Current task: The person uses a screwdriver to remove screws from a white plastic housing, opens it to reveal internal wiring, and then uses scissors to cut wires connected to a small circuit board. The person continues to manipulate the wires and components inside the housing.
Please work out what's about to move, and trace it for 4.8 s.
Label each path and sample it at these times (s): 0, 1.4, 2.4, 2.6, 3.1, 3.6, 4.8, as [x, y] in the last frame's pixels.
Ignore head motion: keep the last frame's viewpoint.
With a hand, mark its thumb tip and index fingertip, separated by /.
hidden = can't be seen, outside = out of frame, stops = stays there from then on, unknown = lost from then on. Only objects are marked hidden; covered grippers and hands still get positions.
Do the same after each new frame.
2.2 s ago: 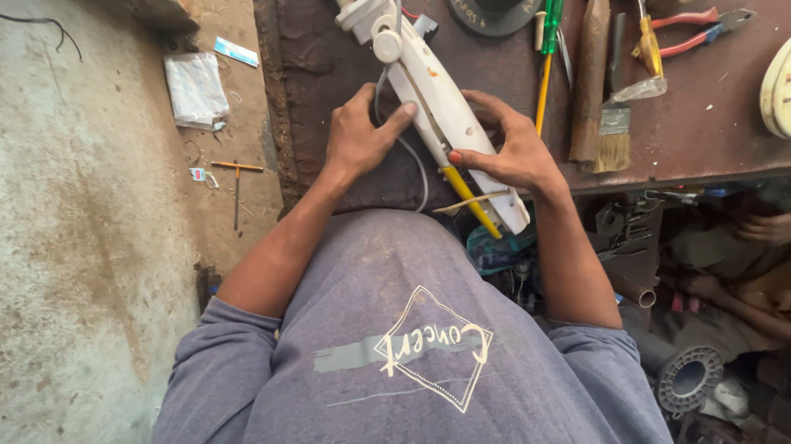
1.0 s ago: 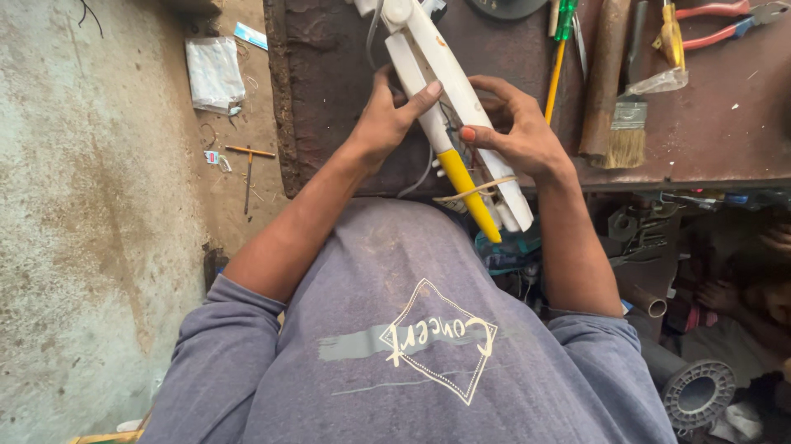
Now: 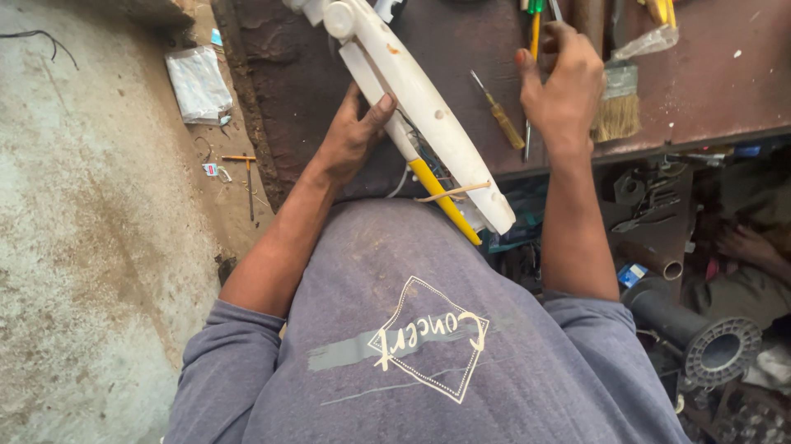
white plastic fan housing arm: [433, 111] [418, 133] [409, 110] [403, 111] [407, 114] [415, 121] [413, 100]
green-handled screwdriver with yellow shaft: [535, 31] [710, 164] outside outside outside outside outside
left hand: [389, 101]/[390, 75] [369, 119]/[399, 66] [362, 111]/[407, 70] [355, 112]/[410, 79] [356, 113]/[402, 67] [367, 120]/[411, 88] [365, 104]/[406, 73]
right hand: [518, 55]/[546, 29] [621, 176]/[678, 160] outside outside outside outside outside

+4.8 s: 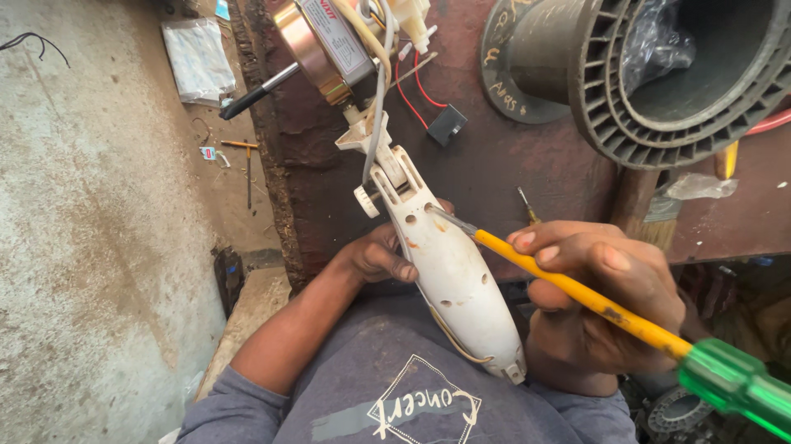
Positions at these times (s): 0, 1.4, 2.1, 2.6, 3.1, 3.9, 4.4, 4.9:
white plastic fan housing arm: [457, 279] [452, 296] [452, 295] [449, 299] [447, 295] [495, 258] [491, 245] [473, 242]
white and yellow housing cover with switch board: hidden [411, 289] [413, 306] [412, 311] [417, 302] [430, 296] [409, 263] [386, 283]
green-handled screwdriver with yellow shaft: [649, 333] [557, 377] [530, 392] [540, 419] [486, 361] [536, 289] [539, 281] [530, 238]
left hand: [410, 280]/[453, 227] [416, 309]/[457, 257] [412, 311]/[454, 263] [414, 324]/[455, 271] [417, 310]/[453, 257] [415, 310]/[427, 250] [388, 264]/[387, 218] [348, 294]/[368, 238]
right hand: [534, 285]/[618, 248] [495, 332]/[517, 301] [494, 339]/[515, 319] [557, 370]/[561, 357] [426, 357]/[483, 329] [486, 310]/[518, 268] [490, 286]/[510, 259] [532, 235]/[541, 227]

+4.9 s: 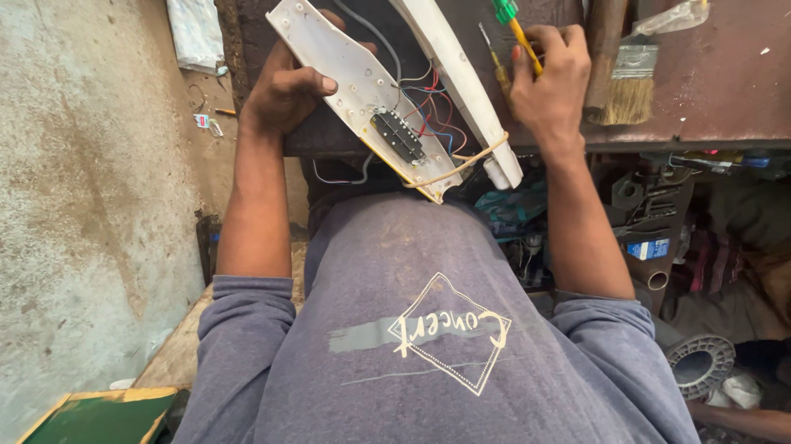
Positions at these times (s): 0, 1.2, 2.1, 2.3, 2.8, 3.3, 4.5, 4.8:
white plastic fan housing arm: [461, 76] [468, 54] [476, 60] stops
white and yellow housing cover with switch board: [366, 101] [381, 87] [413, 115] stops
green-handled screwdriver with yellow shaft: [515, 27] [524, 56] stops
bunch of thin coloured wires: [433, 109] [433, 109] [448, 106] [448, 111] [461, 110] [464, 108] [467, 96] [463, 89]
left hand: [322, 89]/[341, 24] [352, 80]/[296, 28] [422, 130]/[433, 74] [428, 119]/[437, 73] [437, 132]/[444, 82] [433, 131]/[435, 66] [438, 106]/[427, 75] [429, 94]/[424, 58]
right hand: [522, 49]/[529, 37] [485, 104]/[484, 86] [461, 128]/[474, 112] [453, 128]/[463, 118] [463, 121]/[476, 114] [465, 124]/[477, 112] [466, 105]/[476, 97] [462, 101]/[474, 92]

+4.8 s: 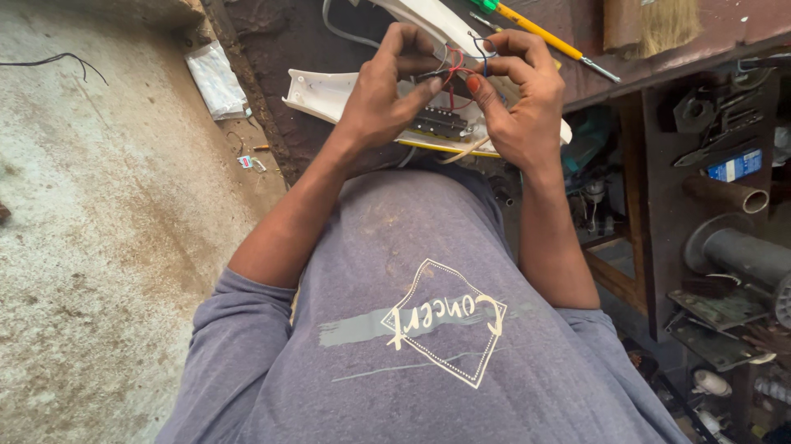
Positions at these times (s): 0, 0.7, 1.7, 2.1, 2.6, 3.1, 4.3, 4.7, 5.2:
bunch of thin coloured wires: [459, 69] [444, 61] [420, 42] [421, 45] [420, 53] [435, 46] [463, 64] [464, 59] [479, 62]
left hand: [434, 83]/[420, 50] [435, 65]/[447, 51] [411, 62]/[419, 54] [412, 58]/[413, 51] [405, 56]/[407, 48] [412, 55]/[413, 51] [444, 67]/[446, 64] [445, 64]/[439, 43] [471, 96]/[470, 63]
right hand: [467, 80]/[477, 68] [449, 76]/[455, 55] [430, 51]/[430, 26] [433, 47]/[437, 30] [441, 61]/[466, 2] [453, 19]/[464, 0] [472, 83]/[483, 63] [486, 69]/[493, 56] [485, 74]/[499, 61]

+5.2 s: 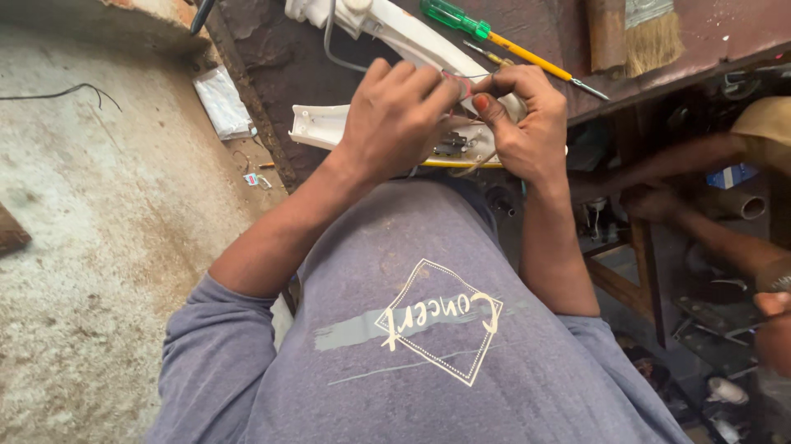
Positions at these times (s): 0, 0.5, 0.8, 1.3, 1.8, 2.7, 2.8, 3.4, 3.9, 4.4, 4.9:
bunch of thin coloured wires: [465, 89] [444, 110] [421, 139] [419, 155] [419, 153] [432, 149] [430, 152] [426, 157] [424, 158] [453, 157] [446, 131]
left hand: [459, 120]/[456, 90] [431, 124]/[422, 122] [413, 149]/[389, 158] [407, 161]/[391, 164] [397, 151]/[384, 171] [423, 163]/[403, 165] [417, 164]/[395, 173] [407, 158]/[388, 174] [397, 148]/[384, 167] [311, 130]/[323, 139] [428, 161]/[435, 106]
right hand: [472, 99]/[485, 86] [455, 128]/[458, 119] [434, 161]/[431, 151] [425, 170]/[424, 161] [421, 175]/[428, 165] [433, 176]/[429, 161] [428, 185]/[430, 165] [425, 188]/[427, 178] [426, 188]/[428, 178] [447, 173]/[448, 162] [442, 168]/[447, 150]

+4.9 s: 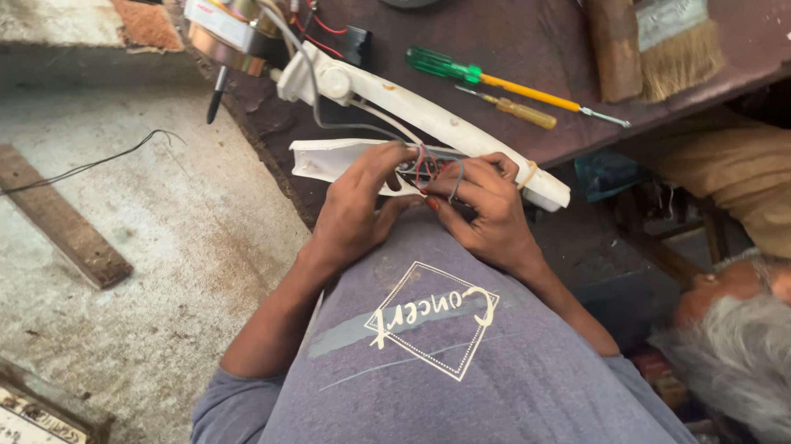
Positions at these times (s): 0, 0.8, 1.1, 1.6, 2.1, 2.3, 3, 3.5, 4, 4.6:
white plastic fan housing arm: [438, 123] [438, 123] [438, 123] [438, 123] [438, 123] [438, 123] [438, 123] [399, 85] [421, 92] [427, 98]
white and yellow housing cover with switch board: [389, 166] [389, 166] [389, 166] [389, 166] [389, 166] [389, 166] [387, 130] [359, 143] [375, 143] [396, 136]
bunch of thin coloured wires: [426, 173] [486, 147] [481, 136] [442, 149] [431, 138] [426, 145] [400, 134] [405, 134] [409, 123] [426, 130]
left hand: [414, 201]/[411, 153] [488, 147]/[489, 127] [471, 136]/[453, 128] [434, 83]/[429, 90] [381, 111]/[367, 94] [422, 169]/[415, 149] [381, 130]/[394, 116] [381, 128]/[377, 99] [387, 121]/[385, 113] [388, 111]/[385, 101]
right hand: [429, 206]/[429, 190] [487, 154]/[486, 143] [490, 132]/[493, 123] [497, 126]/[511, 107] [441, 158]/[442, 145] [433, 168]/[435, 152] [486, 125]/[489, 107] [424, 121]/[403, 98] [459, 120]/[449, 107] [484, 123]/[484, 108]

